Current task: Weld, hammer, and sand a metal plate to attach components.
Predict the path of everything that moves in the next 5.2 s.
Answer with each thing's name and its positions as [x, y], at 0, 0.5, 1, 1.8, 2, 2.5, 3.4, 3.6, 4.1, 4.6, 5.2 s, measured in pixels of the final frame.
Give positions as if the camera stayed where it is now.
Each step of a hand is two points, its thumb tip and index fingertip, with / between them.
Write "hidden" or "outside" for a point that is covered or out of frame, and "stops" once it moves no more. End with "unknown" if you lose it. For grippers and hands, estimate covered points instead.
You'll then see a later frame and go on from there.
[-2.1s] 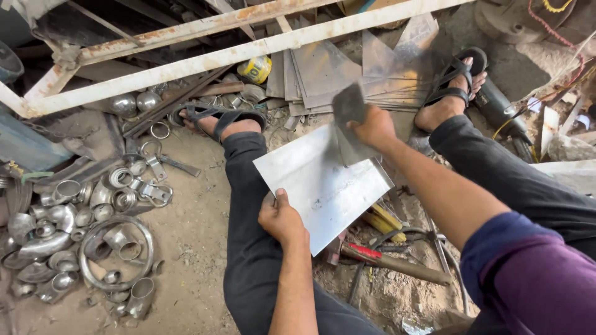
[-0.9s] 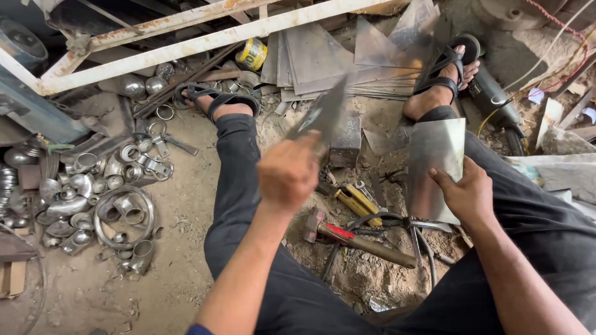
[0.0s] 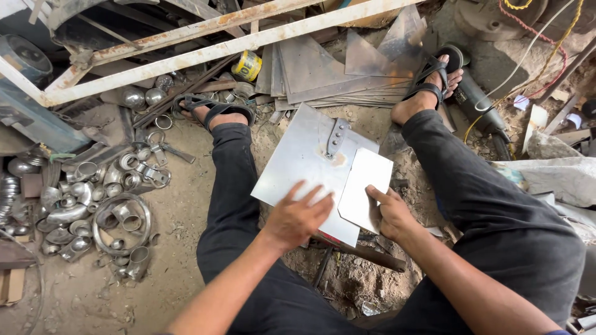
large steel plate with riveted bracket: [315, 172] [309, 181] [293, 182] [300, 179] [295, 182] [295, 181] [299, 180] [300, 181] [299, 178] [300, 187] [298, 177]
small rectangular metal sheet: [365, 189] [356, 195] [381, 177] [321, 228] [341, 191] [317, 193] [306, 205] [306, 166] [238, 198] [314, 134] [310, 112]
left hand: [325, 216]/[331, 208] [280, 214]/[285, 205] [246, 203]/[259, 197] [250, 202]/[268, 196] [250, 203]/[268, 197] [251, 199]/[270, 194] [248, 202]/[267, 192] [248, 204]/[266, 191] [255, 207]/[273, 195] [271, 192]/[274, 194] [269, 189]/[274, 192]
right hand: [370, 187]/[368, 185] [361, 194]/[362, 191] [380, 182]/[396, 159] [328, 233]/[333, 196] [336, 204]/[344, 168] [336, 196]/[335, 172] [344, 216]/[317, 194] [317, 194]/[306, 179] [263, 210]/[250, 195] [315, 140]/[324, 129] [311, 128]/[301, 110]

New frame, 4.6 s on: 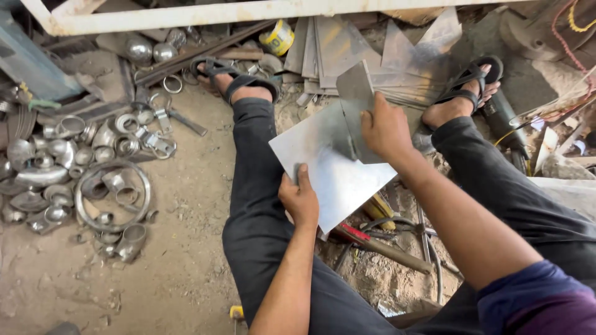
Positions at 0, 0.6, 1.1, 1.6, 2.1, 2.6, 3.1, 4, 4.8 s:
large steel plate with riveted bracket: [335, 163] [337, 152] [343, 150] [341, 149] [340, 146] [340, 147] [338, 150] stops
small rectangular metal sheet: [359, 107] [362, 80] [350, 66] [371, 72] [282, 131] [391, 154] [407, 148] [382, 158] [372, 167]
left hand: [305, 165]/[303, 168] [306, 161]/[305, 165] [306, 160]/[305, 169] [307, 159]/[305, 163] [292, 166]/[301, 168] [293, 162]/[301, 168] [286, 161]/[299, 163] [280, 163]/[294, 160] [280, 167]/[293, 160]
right hand: [361, 114]/[371, 103] [357, 100]/[348, 78] [357, 104]/[350, 82] [363, 94]/[359, 74] [301, 160]/[299, 138] [398, 187]/[393, 161] [420, 175]/[416, 146] [404, 182]/[383, 155] [377, 175]/[385, 162]

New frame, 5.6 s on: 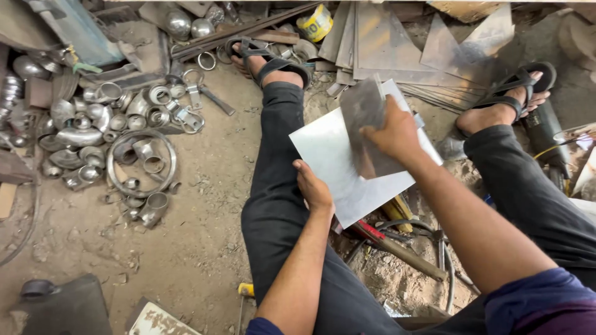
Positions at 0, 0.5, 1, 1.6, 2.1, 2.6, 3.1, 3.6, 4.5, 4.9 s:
large steel plate with riveted bracket: [361, 154] [371, 155] [369, 157] [369, 153] [364, 157] [371, 161] [373, 157] [373, 160] [411, 168] [399, 176]
small rectangular metal sheet: [370, 128] [405, 114] [415, 72] [388, 127] [475, 199] [442, 275] [422, 298] stops
left hand: [296, 164]/[314, 152] [322, 156]/[325, 155] [320, 157]/[324, 157] [319, 156]/[324, 156] [314, 158]/[319, 156] [318, 165]/[320, 161] [320, 161]/[322, 158] [321, 162]/[321, 157] [391, 203]/[388, 194] [329, 178]/[332, 175]
right hand: [354, 139]/[371, 114] [396, 116]/[426, 91] [421, 82]/[426, 79] [416, 127]/[406, 126] [475, 194]/[469, 189] [434, 269]/[427, 259] [422, 238]/[420, 223] [400, 263]/[392, 239] [439, 196]/[420, 198] [440, 197]/[427, 199]

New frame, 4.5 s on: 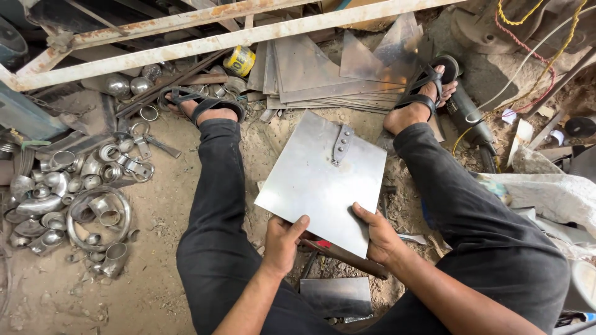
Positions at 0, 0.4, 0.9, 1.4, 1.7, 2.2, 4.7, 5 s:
large steel plate with riveted bracket: [324, 182] [323, 190] [326, 200] [326, 201] [326, 201] [333, 197] hidden hidden
left hand: [303, 219]/[305, 210] [262, 203]/[268, 199] [297, 214]/[288, 219] [299, 212]/[291, 221] [298, 211]/[295, 221] [301, 210]/[296, 212] [142, 246]/[130, 244] [124, 258]/[118, 254]
right hand: [355, 203]/[345, 206] [357, 203]/[351, 206] [348, 218]/[343, 220] [346, 218]/[344, 219] [346, 217]/[345, 218] [358, 210]/[358, 214] unknown

